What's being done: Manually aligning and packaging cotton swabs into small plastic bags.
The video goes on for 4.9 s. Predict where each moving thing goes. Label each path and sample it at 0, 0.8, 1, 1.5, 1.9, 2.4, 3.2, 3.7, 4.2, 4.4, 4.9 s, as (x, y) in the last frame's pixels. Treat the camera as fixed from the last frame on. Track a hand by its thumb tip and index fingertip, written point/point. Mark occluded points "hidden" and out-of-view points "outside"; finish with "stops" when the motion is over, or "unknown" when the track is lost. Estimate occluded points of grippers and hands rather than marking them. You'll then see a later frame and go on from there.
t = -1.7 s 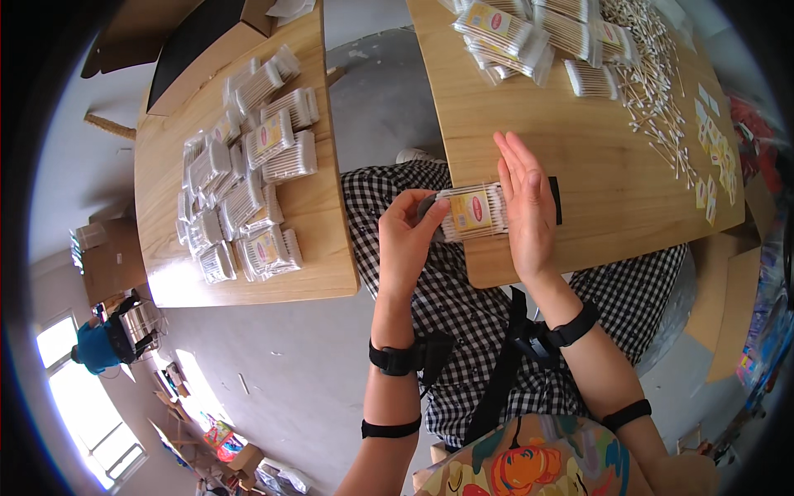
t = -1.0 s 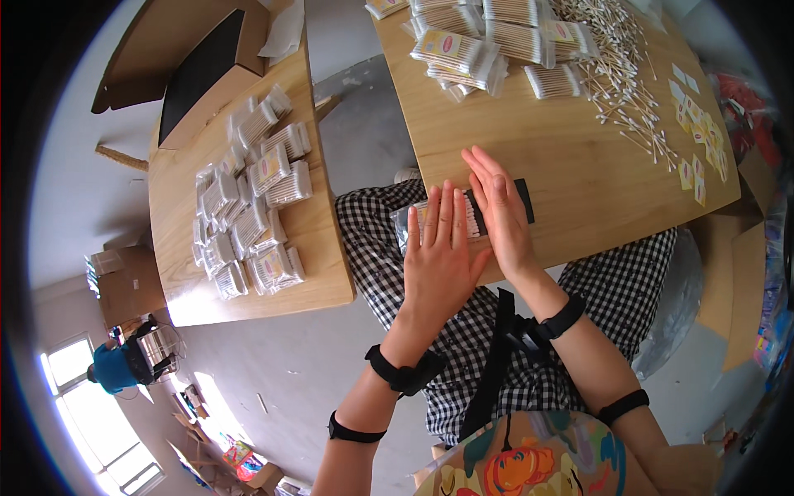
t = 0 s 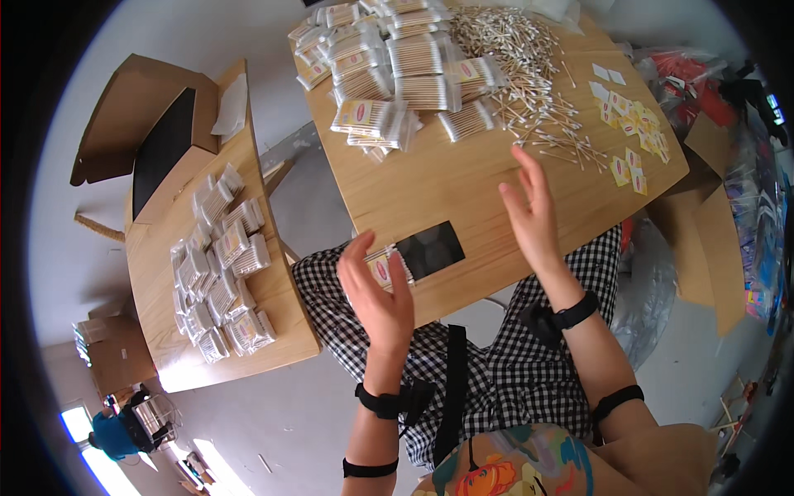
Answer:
small bunch of cotton swabs: hidden (519, 190) (491, 218) (502, 215) (498, 227) (495, 228) (501, 227) (502, 229) (485, 234) (478, 236) (477, 237)
left hand: (393, 254)/(371, 232) (490, 236)/(477, 197) (498, 236)/(475, 188) (487, 229)/(485, 212) (481, 237)/(482, 224) (501, 255)/(474, 205) (530, 261)/(482, 209) (521, 265)/(488, 204) (441, 258)/(445, 234) (435, 250)/(438, 239) (407, 239)/(411, 236)
right hand: (497, 187)/(513, 148) (545, 192)/(548, 185) (515, 213)/(515, 210) (526, 213)/(525, 201) (549, 198)/(551, 195) (519, 195)/(511, 188) (542, 196)/(539, 189) (544, 197)/(540, 189) (513, 206)/(515, 172) (488, 210)/(490, 173) (487, 209)/(490, 175)

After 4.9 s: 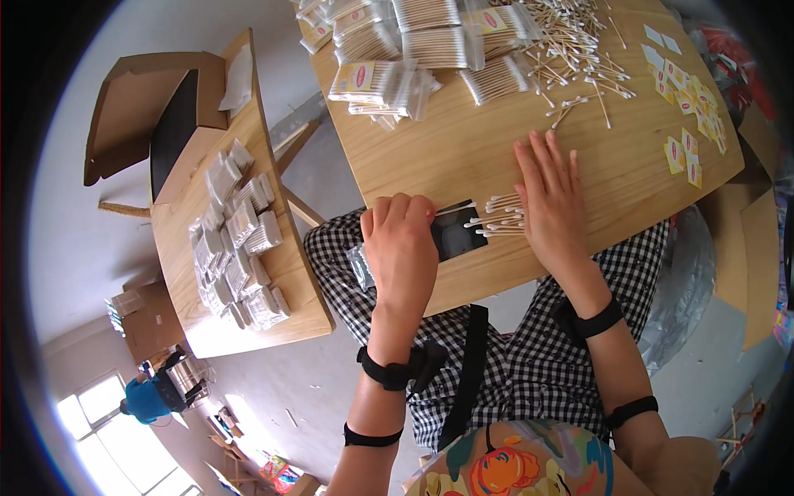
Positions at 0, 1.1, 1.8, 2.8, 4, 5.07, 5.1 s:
small bunch of cotton swabs: (504, 216) (505, 215) (505, 213) (526, 216) (527, 199) (519, 200) (519, 200)
left hand: (424, 216)/(428, 213) (466, 228)/(470, 219) (474, 184)/(477, 181) (518, 266)/(501, 210) (567, 261)/(521, 189) (502, 223)/(500, 214) (502, 223)/(500, 215)
right hand: (517, 183)/(521, 144) (520, 179)/(527, 139) (520, 179)/(528, 141) (567, 213)/(574, 173) (575, 205)/(574, 176) (553, 216)/(557, 213) (553, 216)/(557, 213)

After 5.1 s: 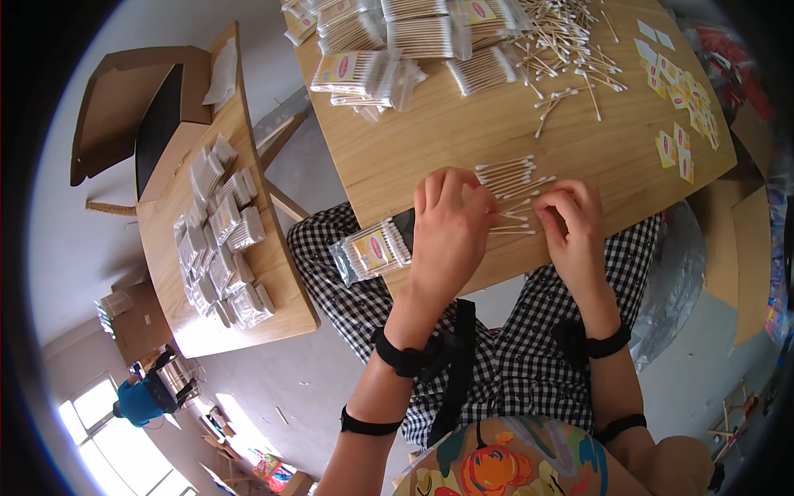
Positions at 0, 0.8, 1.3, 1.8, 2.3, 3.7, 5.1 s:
small bunch of cotton swabs: (507, 192) (508, 195) (508, 186) (513, 186) (504, 187) (512, 214) (506, 206)
left hand: (490, 216)/(488, 207) (485, 243)/(486, 234) (490, 193)/(479, 173) (464, 186)/(448, 145) (445, 172)/(439, 128) (559, 264)/(514, 197) (547, 259)/(483, 186)
right hand: (541, 209)/(546, 206) (580, 208)/(584, 206) (553, 226)/(557, 227) (569, 160)/(550, 134) (559, 140)/(528, 121) (550, 174)/(548, 165) (552, 194)/(540, 197)

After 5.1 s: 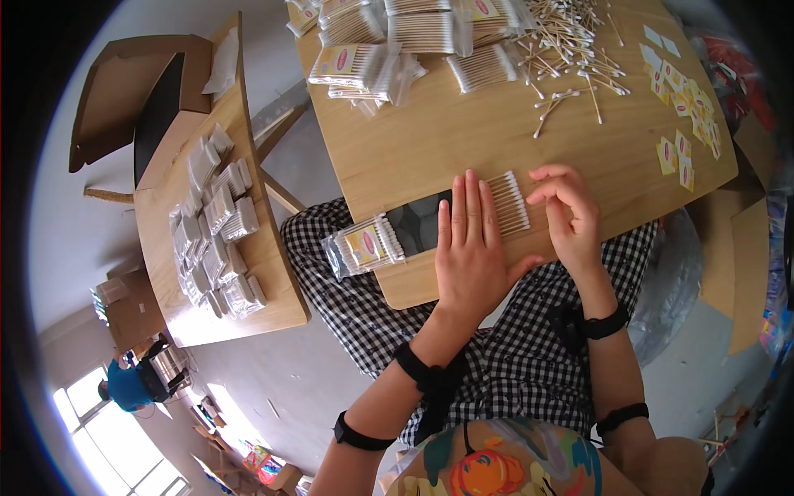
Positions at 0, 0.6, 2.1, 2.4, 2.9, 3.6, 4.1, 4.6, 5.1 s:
small bunch of cotton swabs: (501, 206) (501, 204) (504, 205) (504, 204) (505, 205) (510, 218) (512, 220) (513, 221) (505, 226)
single cotton swab: hidden hidden hidden hidden hidden hidden (506, 182) (530, 147) (544, 146)
right hand: (548, 195)/(537, 198) (546, 205)/(541, 216) (553, 193)/(535, 194) (552, 195)/(532, 192) (548, 193)/(529, 186) (553, 194)/(532, 187) (548, 195)/(531, 188) (561, 149)/(563, 144) (567, 175)/(571, 146)

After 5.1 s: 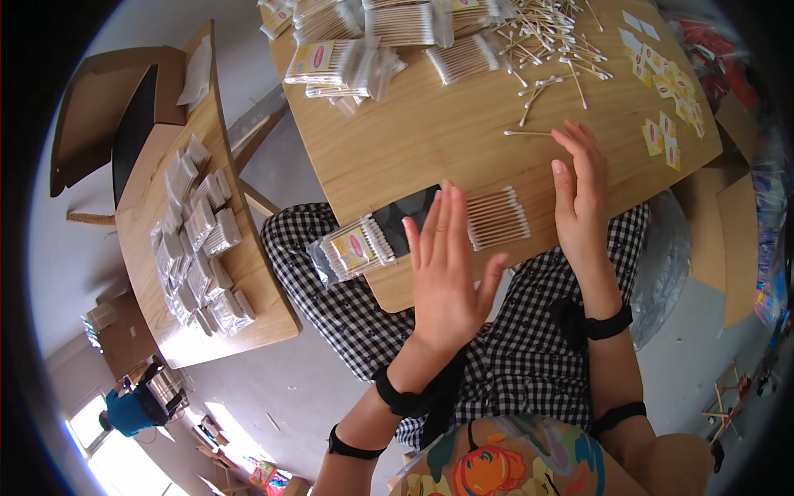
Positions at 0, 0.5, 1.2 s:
small bunch of cotton swabs: (496, 218) (479, 222) (451, 226)
left hand: (502, 255)/(448, 192) (408, 230)/(390, 184) (424, 228)/(403, 179)
right hand: (555, 162)/(558, 132) (494, 174)/(493, 135) (466, 180)/(454, 139)

